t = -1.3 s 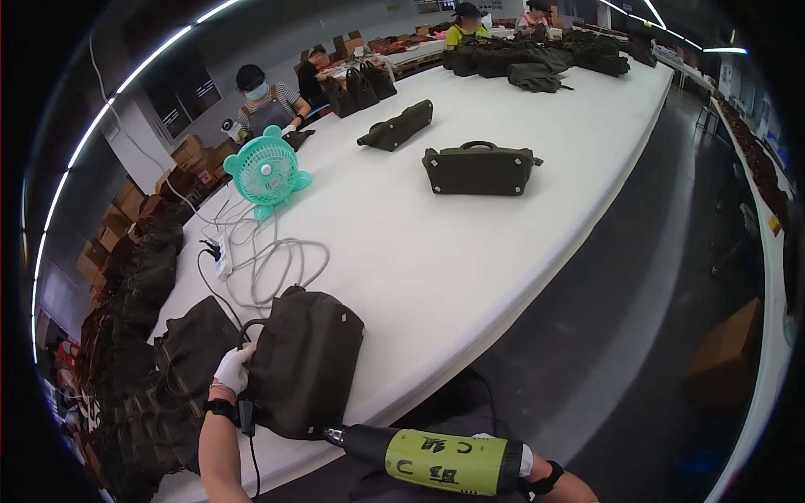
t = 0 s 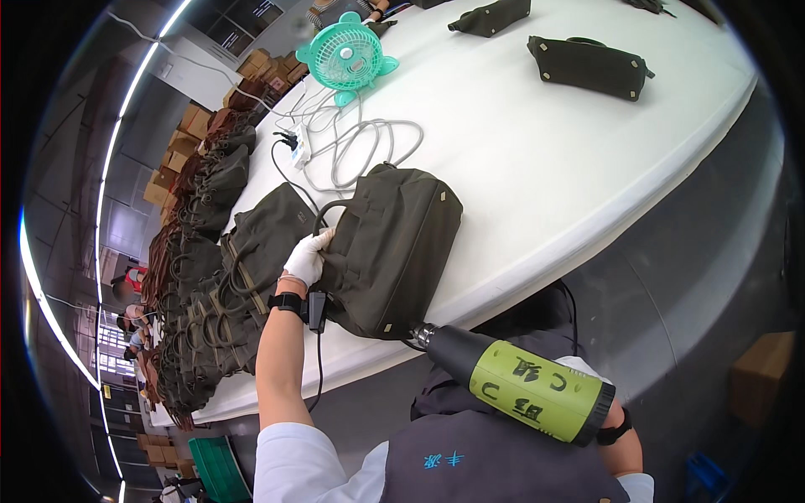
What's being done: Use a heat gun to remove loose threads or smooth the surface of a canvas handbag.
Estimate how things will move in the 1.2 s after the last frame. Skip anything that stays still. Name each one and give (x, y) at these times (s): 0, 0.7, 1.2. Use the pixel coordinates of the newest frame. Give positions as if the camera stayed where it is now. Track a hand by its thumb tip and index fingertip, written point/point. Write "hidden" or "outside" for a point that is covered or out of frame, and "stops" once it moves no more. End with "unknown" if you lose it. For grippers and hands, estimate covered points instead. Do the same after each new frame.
dark olive canvas handbag: (390, 251) (393, 250) (368, 215)
green and black heat gun: (518, 382) (536, 326) (591, 291)
left hand: (330, 232)/(339, 229) (332, 232)/(340, 229) (288, 196)/(297, 197)
right hand: (550, 378)/(536, 380) (565, 347)/(560, 319) (584, 345)/(584, 326)

